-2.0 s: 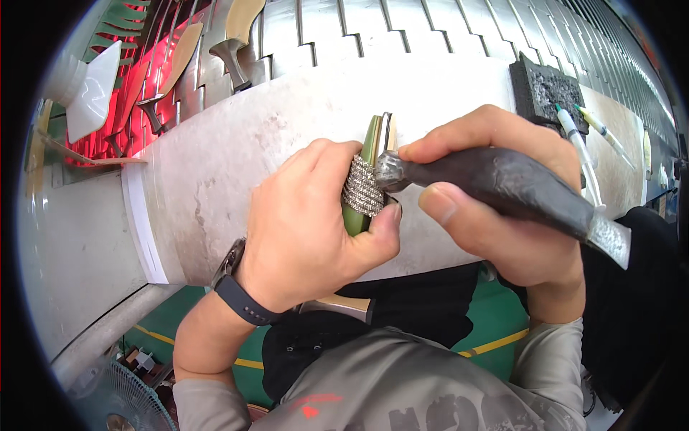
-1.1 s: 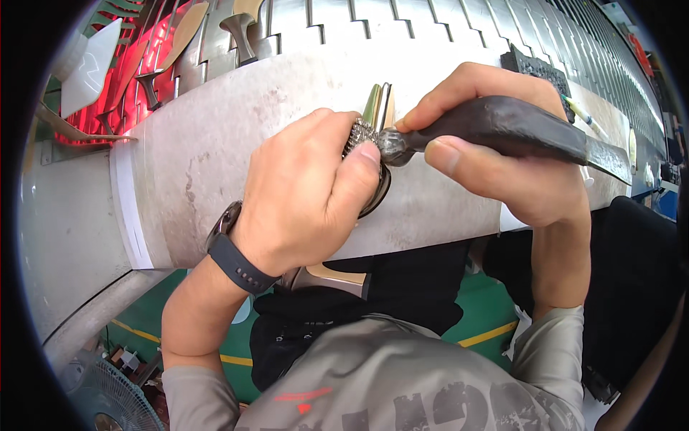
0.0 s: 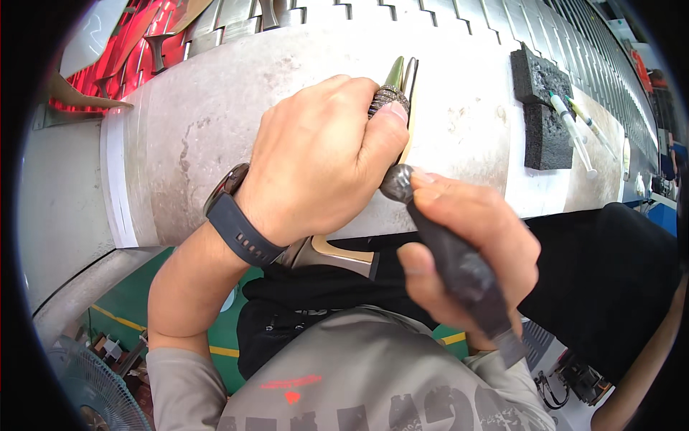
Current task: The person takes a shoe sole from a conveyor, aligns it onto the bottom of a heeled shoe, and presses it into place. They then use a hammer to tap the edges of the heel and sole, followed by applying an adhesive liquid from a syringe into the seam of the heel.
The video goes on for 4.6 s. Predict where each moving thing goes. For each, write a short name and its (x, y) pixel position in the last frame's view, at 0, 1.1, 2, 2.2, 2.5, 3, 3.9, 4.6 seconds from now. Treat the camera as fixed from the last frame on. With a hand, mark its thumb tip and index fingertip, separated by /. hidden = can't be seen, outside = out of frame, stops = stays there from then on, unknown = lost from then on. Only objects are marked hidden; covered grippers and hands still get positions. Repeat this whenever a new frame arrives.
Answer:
metallic high-heeled sandal on green last: (390, 113) (382, 162) (389, 154) (385, 157) (365, 170) (386, 158) (341, 114) (395, 218)
dark cobbler's hammer: (458, 264) (386, 301) (383, 301) (384, 305) (425, 282) (536, 227) (499, 94) outside
left hand: (390, 104)/(362, 117) (353, 130)/(353, 122) (360, 123)/(354, 127) (356, 125)/(349, 131) (350, 116)/(348, 123) (398, 175)/(377, 72) (379, 128)/outside (440, 234)/(474, 67)
right hand: (405, 242)/(427, 190) (350, 269)/(359, 233) (350, 274)/(361, 238) (349, 277)/(357, 240) (381, 255)/(390, 219) (521, 220)/(526, 171) (485, 54)/(474, 53) outside

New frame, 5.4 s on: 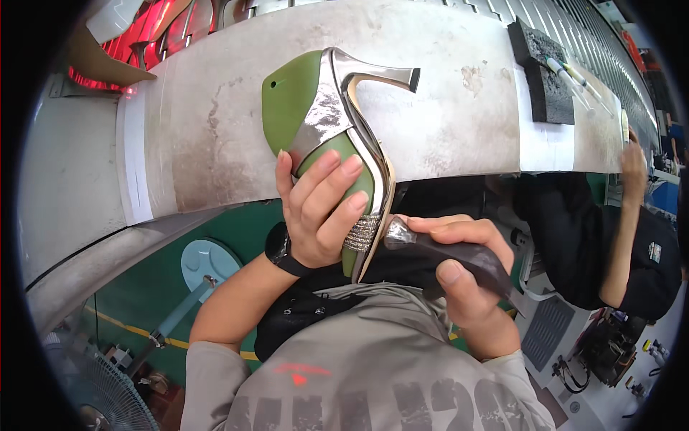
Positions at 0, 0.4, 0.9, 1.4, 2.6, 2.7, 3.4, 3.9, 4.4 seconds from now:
metallic high-heeled sandal on green last: (336, 140) (337, 143) (339, 141) (336, 148) (336, 149) (336, 149) (360, 192) (393, 275) (392, 281)
dark cobbler's hammer: (468, 259) (481, 256) (434, 340) (488, 196) (468, 125) (474, 129) (478, 98) stops
left hand: (383, 211)/(359, 193) (368, 205)/(369, 203) (385, 210)/(365, 194) (363, 210)/(365, 206) (374, 222)/(376, 219) (370, 221)/(375, 216) (362, 83)/(365, 86) (413, 193)/(427, 195) (439, 200)/(436, 196)
right hand: (435, 265)/(437, 231) (422, 262)/(430, 217) (383, 327)/(387, 302) (446, 209)/(443, 175) (425, 144)/(414, 123) (431, 145)/(420, 124) (416, 225)/(369, 214) (412, 268)/(394, 262) (405, 265)/(399, 249)

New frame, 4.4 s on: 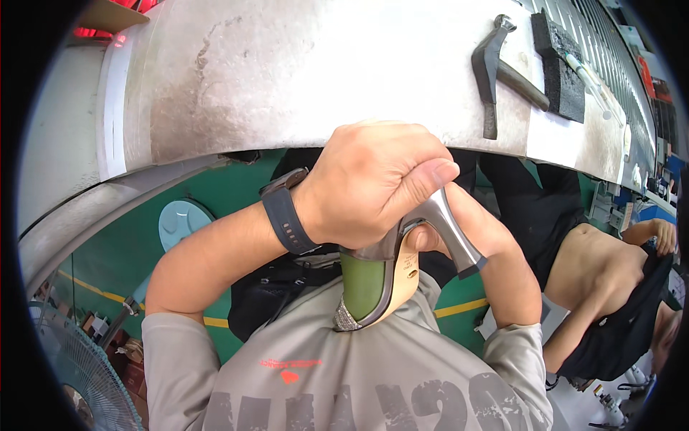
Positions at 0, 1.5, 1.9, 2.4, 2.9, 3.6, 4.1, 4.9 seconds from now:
metallic high-heeled sandal on green last: (382, 253) (385, 265) (378, 274) (384, 249) (380, 241) (302, 220) (303, 217) (312, 223)
left hand: (447, 165)/(439, 163) (446, 165)/(434, 168) (449, 164)/(437, 165) (439, 152)/(434, 162) (410, 150)/(422, 159) (301, 253)/(283, 106) (326, 258)/(277, 120) (290, 203)/(277, 123)
right hand: (397, 236)/(389, 218) (405, 242)/(410, 197) (397, 229)/(409, 193) (402, 243)/(402, 198) (380, 235)/(382, 201) (313, 317)/(347, 218) (320, 320)/(348, 220) (354, 288)/(352, 196)

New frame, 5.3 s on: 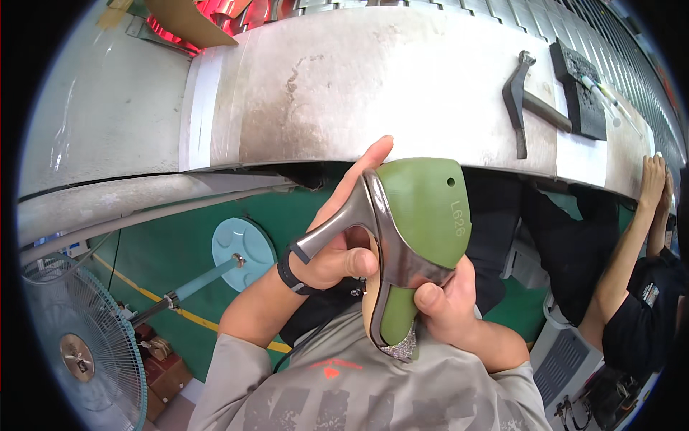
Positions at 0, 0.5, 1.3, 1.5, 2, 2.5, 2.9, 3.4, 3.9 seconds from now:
metallic high-heeled sandal on green last: (404, 246) (403, 256) (450, 206) (469, 205) (468, 223) (470, 225) (470, 224) (469, 223) (459, 226)
left hand: (375, 263)/(379, 140) (375, 268)/(386, 154) (415, 215)/(394, 127) (415, 203)/(402, 138) (434, 216)/(419, 173) (437, 214)/(421, 177) (439, 214)/(425, 179) (441, 211)/(427, 179) (443, 218)/(435, 140)
right hand: (418, 287)/(407, 234) (413, 299)/(412, 236) (500, 223)/(430, 190) (508, 238)/(450, 182) (483, 266)/(460, 202) (486, 265)/(463, 204) (489, 262)/(459, 203) (491, 259)/(460, 200) (496, 256)/(432, 218)

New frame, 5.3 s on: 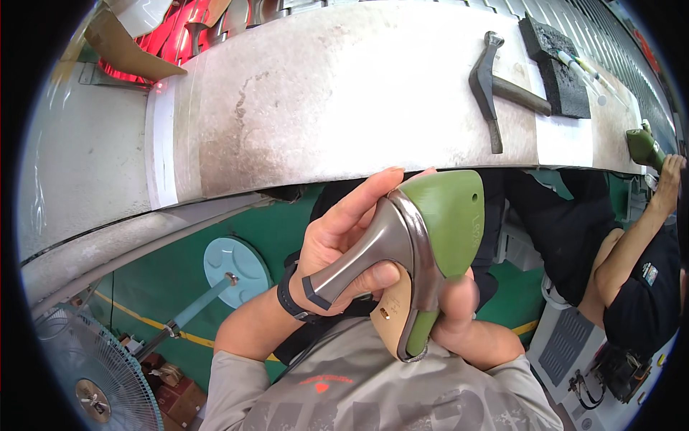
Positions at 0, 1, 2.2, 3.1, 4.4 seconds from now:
metallic high-heeled sandal on green last: (422, 253) (362, 168) (356, 125) (352, 121) (350, 118)
large syringe with green needle hub: (581, 75) (581, 75) (500, 198) (486, 194) (487, 192)
left hand: (402, 273)/(395, 160) (261, 136)/(302, 121) (325, 165)/(355, 126) (323, 171)/(356, 128) (320, 172)/(355, 135)
right hand: (460, 290)/(409, 225) (361, 138)/(370, 90) (447, 184)/(479, 154) (398, 146)/(416, 134) (395, 149)/(405, 137)

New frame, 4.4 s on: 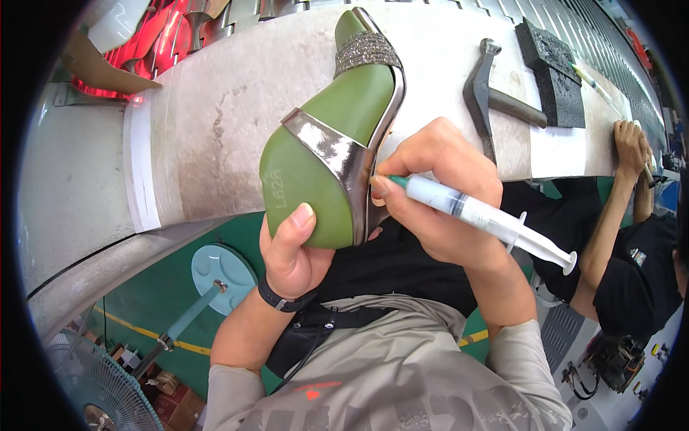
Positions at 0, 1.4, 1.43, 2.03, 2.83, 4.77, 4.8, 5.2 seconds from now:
large syringe with green needle hub: (479, 218) (478, 205) (476, 208) (476, 225) (475, 230) (415, 248) (415, 248) (414, 256)
left hand: (303, 203)/(340, 155) (302, 200)/(341, 156) (302, 199)/(340, 156) (290, 200)/(336, 159) (289, 200)/(340, 161) (317, 206)/(343, 145) stops
right hand: (382, 175)/(394, 165) (377, 180)/(389, 170) (377, 179)/(389, 168) (382, 183)/(386, 176) (384, 191)/(387, 183) (390, 338)/(397, 297) (391, 338)/(397, 298) (394, 344)/(399, 304)

